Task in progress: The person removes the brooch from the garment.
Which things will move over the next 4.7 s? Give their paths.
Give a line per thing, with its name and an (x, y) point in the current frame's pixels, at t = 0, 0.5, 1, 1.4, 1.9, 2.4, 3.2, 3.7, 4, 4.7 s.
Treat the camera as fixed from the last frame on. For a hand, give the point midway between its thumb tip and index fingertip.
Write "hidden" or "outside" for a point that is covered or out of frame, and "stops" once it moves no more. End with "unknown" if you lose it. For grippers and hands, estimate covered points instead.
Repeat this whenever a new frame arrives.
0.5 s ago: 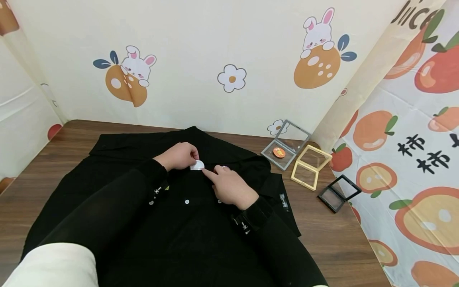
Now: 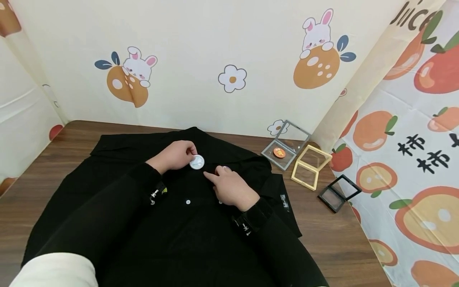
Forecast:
red round brooch with white back: (196, 162) (206, 156) (215, 158) (219, 161) stops
left hand: (192, 158) (200, 154) (206, 160) (209, 164) (212, 166) stops
right hand: (207, 181) (213, 174) (218, 160) (221, 163) (222, 166) (222, 165) (221, 163) (219, 164) stops

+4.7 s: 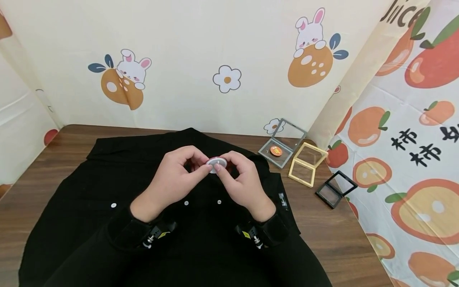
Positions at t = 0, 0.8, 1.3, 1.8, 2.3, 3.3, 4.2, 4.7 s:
red round brooch with white back: (217, 163) (213, 167) (216, 177) (217, 189) (247, 178) (285, 165) (300, 168) (300, 167)
left hand: (209, 167) (209, 168) (213, 179) (217, 190) (211, 182) unknown
right hand: (215, 166) (216, 166) (216, 175) (218, 193) (222, 190) (284, 170) (303, 173) (302, 172)

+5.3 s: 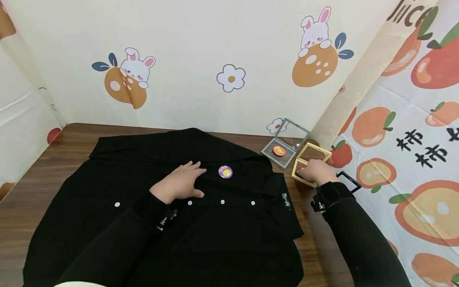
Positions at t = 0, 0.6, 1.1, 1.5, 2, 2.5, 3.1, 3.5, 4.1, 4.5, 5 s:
purple round brooch with white back: (225, 172) (225, 172) (225, 172) (225, 172) (225, 172) (225, 172) (223, 171) (223, 170) (224, 169) (226, 164) (226, 161)
right hand: (304, 173) (286, 167) (253, 166) (241, 170) (237, 172) (232, 175) (226, 176) (226, 173) (227, 170) (228, 167) (229, 162)

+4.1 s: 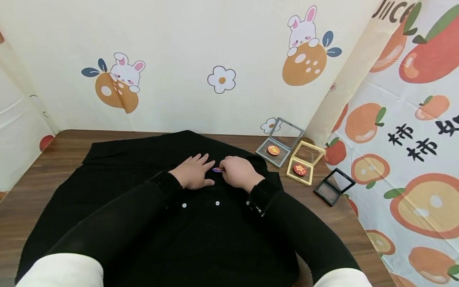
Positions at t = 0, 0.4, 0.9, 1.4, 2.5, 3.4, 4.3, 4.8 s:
right hand: (221, 171) (221, 168) (223, 163) (221, 160) (218, 173) (216, 178) stops

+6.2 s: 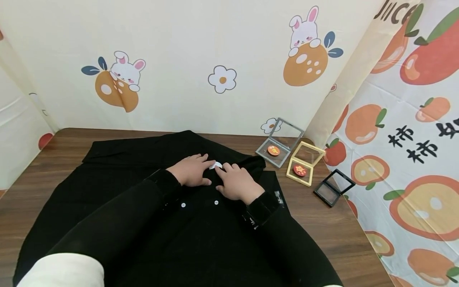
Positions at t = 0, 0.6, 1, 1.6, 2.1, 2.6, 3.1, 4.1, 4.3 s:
purple round brooch with white back: (216, 165) (216, 166) (216, 166) (216, 165) (214, 164) (209, 165) (209, 163) (215, 154) (217, 154)
left hand: (212, 172) (211, 161) (210, 162) (211, 162) (209, 163) (205, 162) (204, 160) (207, 155) (208, 156)
right hand: (214, 178) (214, 178) (214, 178) (215, 177) (216, 178) (216, 179) (216, 181) (220, 169) (221, 159)

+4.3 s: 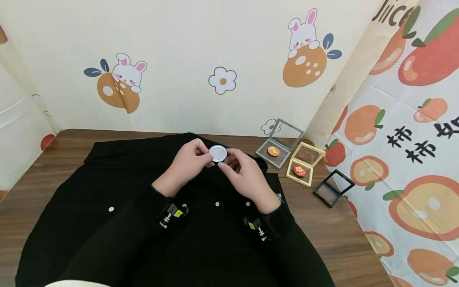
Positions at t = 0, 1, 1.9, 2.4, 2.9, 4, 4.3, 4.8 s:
purple round brooch with white back: (217, 154) (218, 165) (221, 166) (221, 166) (222, 166) (220, 169) (222, 173) (224, 178)
left hand: (209, 156) (209, 168) (212, 171) (213, 172) (213, 171) (212, 171) (214, 174) (215, 179)
right hand: (221, 159) (219, 166) (222, 167) (222, 167) (223, 166) (220, 167) (220, 167) (219, 177)

